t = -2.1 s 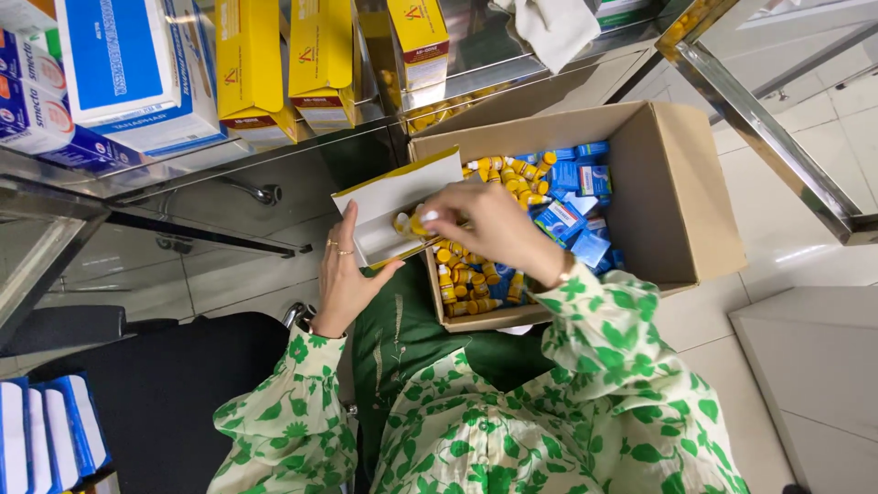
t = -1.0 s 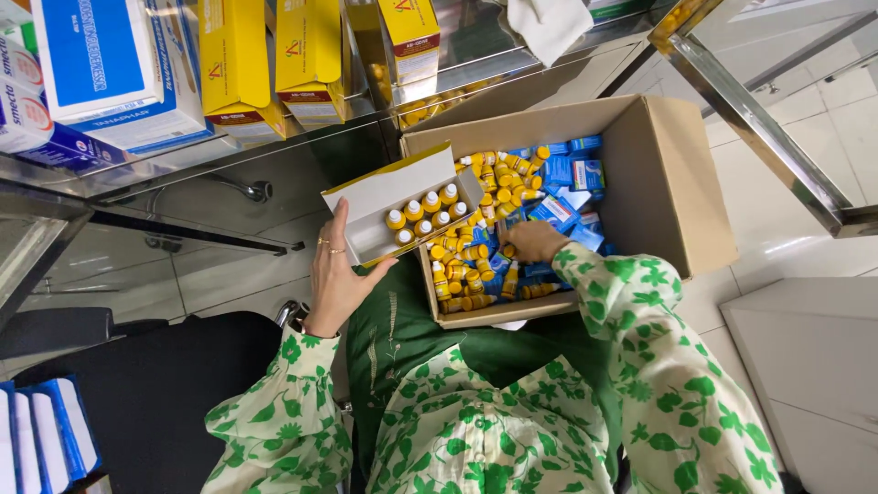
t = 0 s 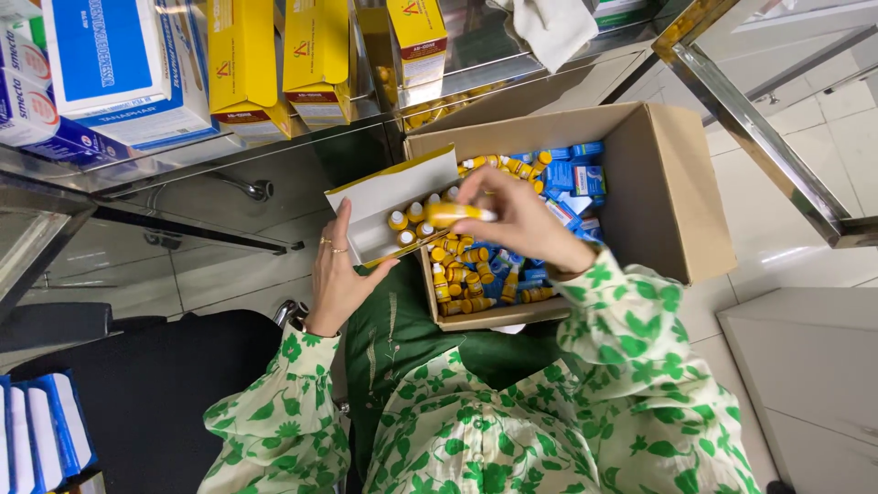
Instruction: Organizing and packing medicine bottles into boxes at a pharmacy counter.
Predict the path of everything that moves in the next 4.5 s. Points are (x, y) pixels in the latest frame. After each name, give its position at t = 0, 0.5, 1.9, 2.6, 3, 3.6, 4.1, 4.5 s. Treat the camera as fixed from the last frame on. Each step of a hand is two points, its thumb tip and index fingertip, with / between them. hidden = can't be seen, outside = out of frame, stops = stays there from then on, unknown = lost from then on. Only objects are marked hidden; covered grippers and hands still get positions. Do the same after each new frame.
small yellow bottle with white cap: (457, 214) (380, 232) stops
small yellow bottle with white cap: hidden hidden hidden (450, 230) (391, 246) stops
right hand: (460, 227)/(452, 198) (392, 238)/(386, 229) (482, 290)/(479, 271) (455, 241)/(435, 212) (394, 248)/(380, 235) (375, 235)/(380, 221) (387, 225)/(396, 211) (495, 283)/(497, 267)

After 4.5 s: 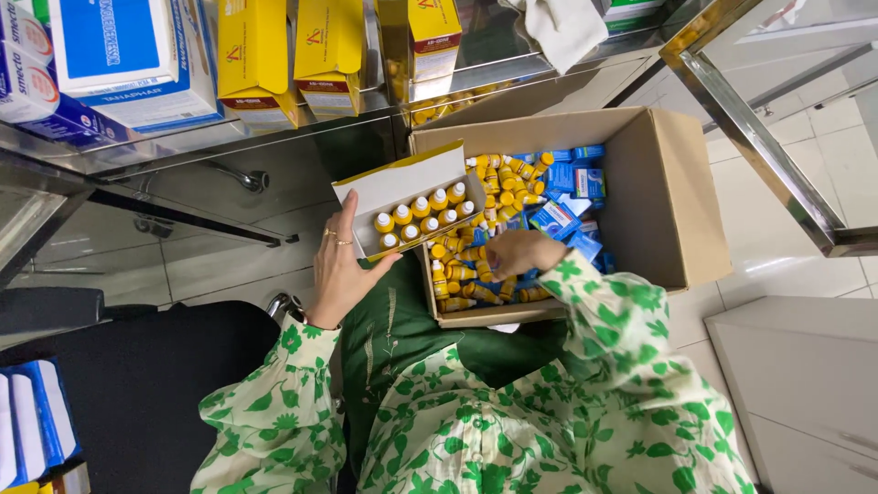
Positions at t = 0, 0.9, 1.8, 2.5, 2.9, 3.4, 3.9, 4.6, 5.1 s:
small yellow bottle with white cap: hidden (494, 227) (367, 225) stops
small yellow bottle with white cap: hidden hidden hidden hidden hidden (509, 283) (456, 233) (373, 249) (375, 243)
left hand: (397, 257)/(349, 192) (396, 256)/(348, 191) (396, 256)/(345, 192) (396, 257)/(345, 193) (398, 254)/(345, 190) (399, 256)/(347, 190) (397, 254)/(347, 190) (392, 255)/(347, 190) (369, 266)/(348, 190)
right hand: (493, 282)/(495, 266) (504, 239)/(508, 216) (382, 234)/(377, 222) (465, 195)/(480, 192) (525, 274)/(509, 256) (509, 278)/(511, 264) (482, 227)/(484, 214) (375, 252)/(368, 238) (479, 177)/(469, 165)

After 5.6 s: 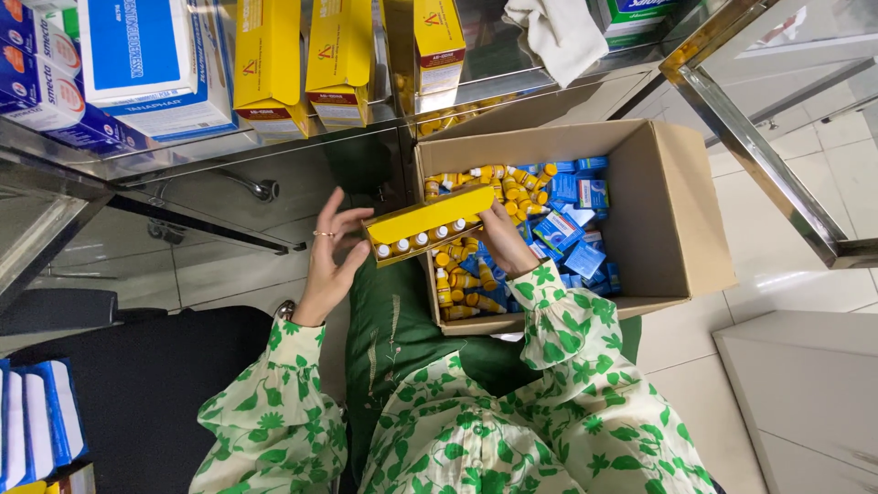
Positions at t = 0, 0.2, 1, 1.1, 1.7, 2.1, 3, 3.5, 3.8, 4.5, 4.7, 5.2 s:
yellow medicine carton: (428, 225) (431, 225) (417, 222) (420, 222) (419, 223) (420, 225) (519, 1) outside (500, 12) stops
yellow medicine carton: (340, 55) (340, 55) (340, 55) (340, 55) (340, 55) (340, 55) (340, 55) (340, 55) (340, 55) (359, 95) (363, 177) (440, 237)
left hand: (368, 243)/(339, 191) (368, 242)/(352, 195) (377, 246)/(371, 216) (380, 249)/(375, 218) (383, 253)/(386, 231) (393, 266)/(379, 208) (408, 260)/(389, 223) (390, 252)/(385, 227) (369, 199)/(351, 171) (365, 161)/(333, 106) (349, 234)/(304, 183) (408, 256)/(395, 224)
right hand: (477, 199)/(463, 192) (477, 199)/(464, 194) (498, 197)/(455, 188) (482, 215)/(455, 189) (468, 223)/(458, 188) (466, 219)/(467, 178) (531, 41)/outside (491, 2)/outside (513, 7)/outside (528, 190)/(527, 177) (497, 215)/(501, 191) (466, 236)/(476, 194)

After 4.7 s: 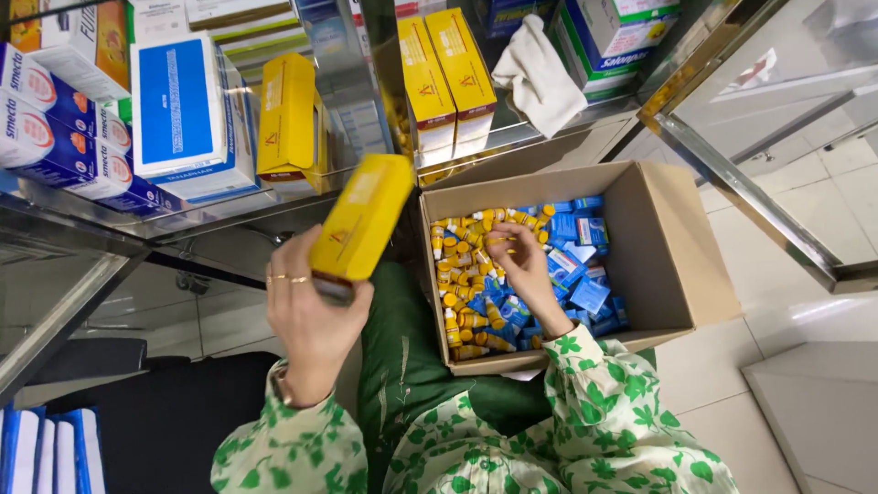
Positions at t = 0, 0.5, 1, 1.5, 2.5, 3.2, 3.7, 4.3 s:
yellow medicine carton: (362, 220) (439, 271) (430, 267) (425, 272) (423, 266) (425, 264) (421, 260) (418, 258)
small yellow bottle with white cap: hidden hidden hidden hidden hidden hidden (509, 303) (463, 255)
left hand: (354, 271)/(314, 227) (412, 292)/(399, 262) (375, 266)/(367, 252) (394, 281)/(353, 239) (412, 327)/(374, 256) (412, 322)/(377, 255) stops
right hand: (496, 250)/(499, 228) (467, 271)/(474, 232) (486, 247)/(492, 219) (481, 257)/(481, 236) (489, 244)/(470, 228) (484, 314)/(488, 295) (515, 294)/(510, 287) (470, 257)/(472, 253)

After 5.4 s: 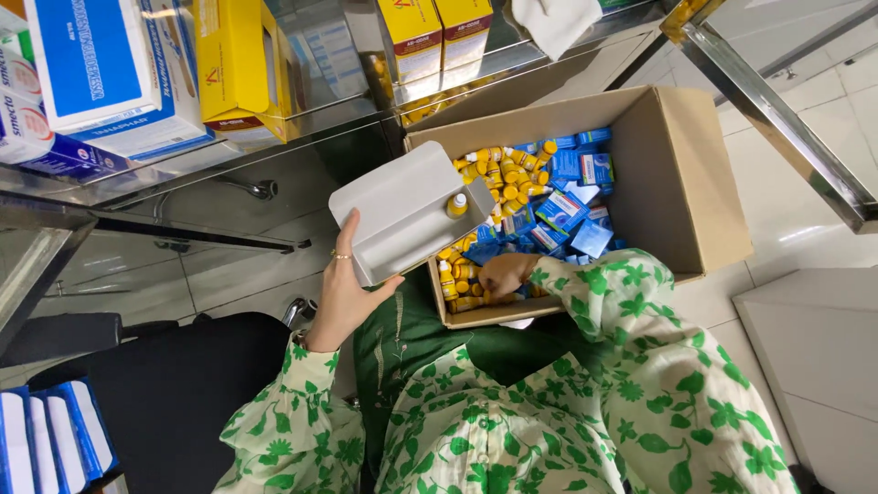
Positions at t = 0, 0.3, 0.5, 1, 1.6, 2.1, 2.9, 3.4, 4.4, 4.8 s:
small yellow bottle with white cap: hidden (492, 271) (510, 219) (467, 220) (466, 222) (468, 221) hidden hidden (467, 221) (468, 221)
small yellow bottle with white cap: hidden hidden hidden hidden hidden hidden hidden hidden (469, 284) (476, 221)
right hand: (500, 305)/(494, 294) (499, 274)/(494, 270) (500, 227)/(493, 217) (470, 218)/(478, 212) (499, 307)/(499, 298) (481, 279)/(479, 264) (466, 227)/(475, 215) (440, 234)/(454, 224) (470, 288)/(473, 276) (490, 227)/(493, 215)

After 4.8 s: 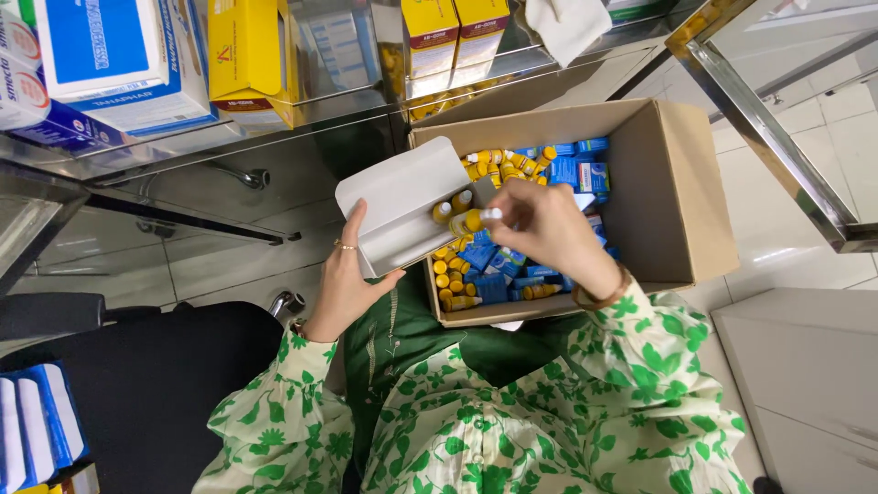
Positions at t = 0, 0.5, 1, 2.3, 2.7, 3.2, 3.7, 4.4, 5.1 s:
small yellow bottle with white cap: (479, 218) (452, 228) (441, 204) (483, 254) (482, 259) (461, 216) (451, 225) stops
right hand: (492, 225)/(496, 213) (454, 224)/(468, 219) (456, 190)/(466, 188) (502, 270)/(462, 194) (496, 265)/(459, 202) (458, 217)/(447, 198) (438, 210)/(453, 207) (532, 229)/(538, 216) (465, 294)/(472, 277)

